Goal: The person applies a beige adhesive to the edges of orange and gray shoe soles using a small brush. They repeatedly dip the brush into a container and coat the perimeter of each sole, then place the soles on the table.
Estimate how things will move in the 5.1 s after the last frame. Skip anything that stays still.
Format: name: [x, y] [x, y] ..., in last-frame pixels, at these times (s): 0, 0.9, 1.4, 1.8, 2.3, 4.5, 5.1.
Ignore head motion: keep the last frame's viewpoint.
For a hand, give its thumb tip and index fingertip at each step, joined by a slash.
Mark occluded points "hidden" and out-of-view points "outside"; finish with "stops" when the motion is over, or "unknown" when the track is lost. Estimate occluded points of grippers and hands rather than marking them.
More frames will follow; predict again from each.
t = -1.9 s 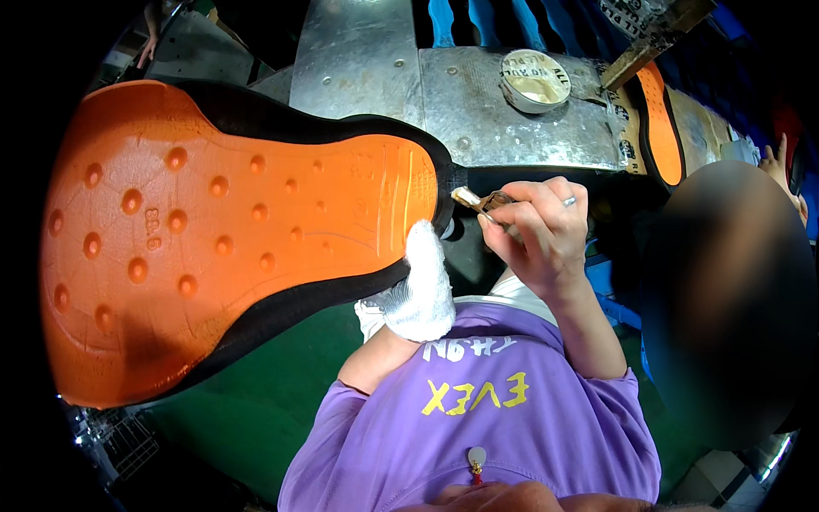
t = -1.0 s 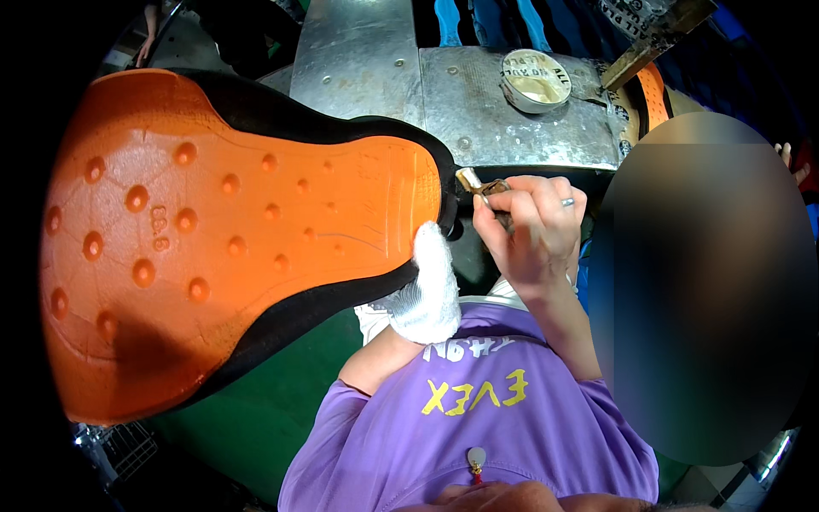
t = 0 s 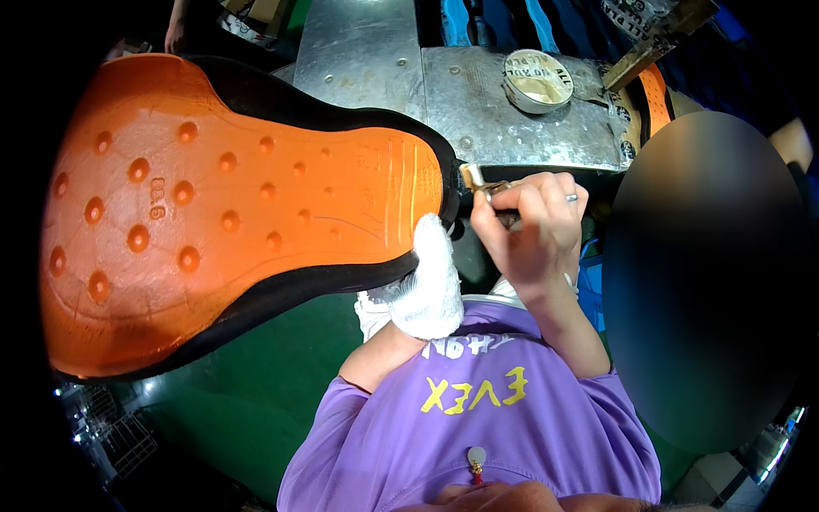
orange and black shoe sole: [238, 205] [236, 215] [240, 218] [246, 223] [249, 210] [222, 208] [239, 200]
small glue brush: [488, 188] [486, 202] [490, 204] [491, 192] [498, 185] [497, 197] [513, 176]
left hand: [426, 224]/[431, 213] [403, 226]/[427, 230] [404, 225]/[429, 222] [408, 229]/[427, 225] [410, 230]/[426, 227] [388, 206]/[380, 190] [422, 222]/[418, 208]
right hand: [475, 200]/[495, 207] [476, 215]/[497, 213] [479, 220]/[501, 218] [483, 207]/[501, 208] [489, 198]/[506, 203] [501, 211]/[520, 216] [513, 191]/[533, 196]

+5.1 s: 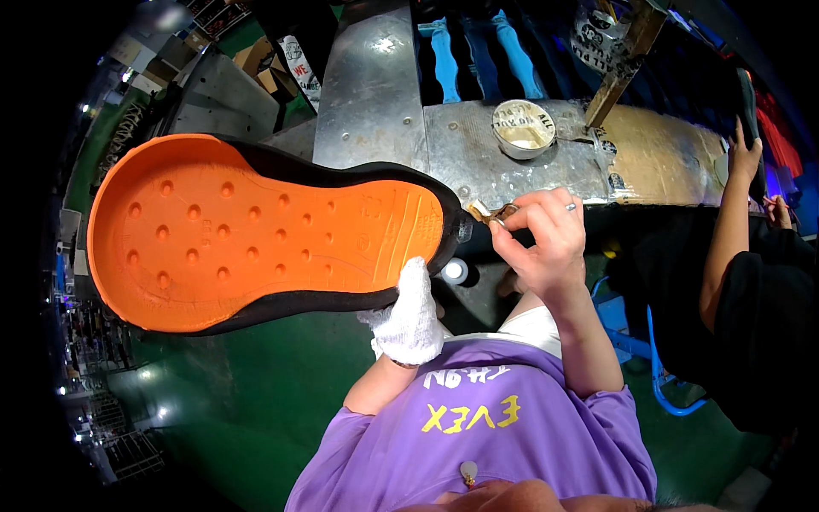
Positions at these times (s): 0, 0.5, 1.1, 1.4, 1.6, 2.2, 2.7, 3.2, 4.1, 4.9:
orange and black shoe sole: [271, 237] [273, 226] [479, 146] [632, 209] [638, 157] stops
orange and black shoe sole: hidden hidden hidden [408, 3] [408, 3] [403, 82] [407, 180] [407, 201] [407, 195] [252, 266]
small glue brush: [494, 216] [488, 240] hidden hidden hidden [503, 292] [555, 206] [524, 134] [543, 130] [464, 241]
left hand: [425, 261]/[422, 250] [410, 254]/[405, 234] [504, 265]/[494, 247] [614, 252]/[614, 240] [638, 193]/[628, 185] [408, 162]/[403, 127] [383, 276]/[382, 265] [372, 257]/[385, 249] [415, 243]/[431, 224] [421, 265]/[417, 253]
right hand: [496, 229]/[511, 231] [497, 253]/[515, 251] [512, 278]/[516, 272] [512, 282]/[521, 268] [505, 285]/[511, 286] [505, 285]/[515, 290] [562, 209]/[567, 212] [526, 136]/[536, 133] [554, 145]/[557, 140] [477, 261]/[481, 255]

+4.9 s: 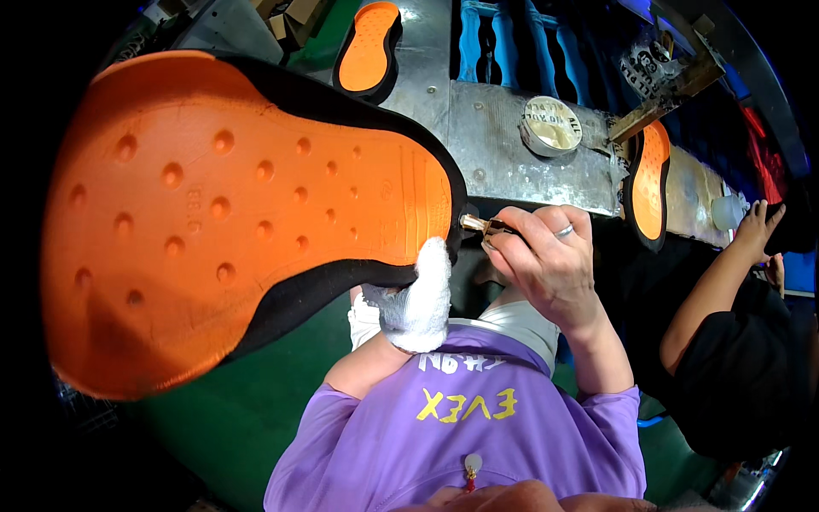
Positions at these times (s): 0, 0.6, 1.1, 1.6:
orange and black shoe sole: [250, 215] [258, 201] [275, 182] [271, 198]
left hand: [434, 242]/[430, 228] [420, 244]/[424, 245] [422, 230]/[459, 256] [413, 243]/[443, 266]
right hand: [499, 249]/[505, 244] [499, 232]/[513, 235] [504, 263]/[510, 257] [490, 257]/[504, 252]

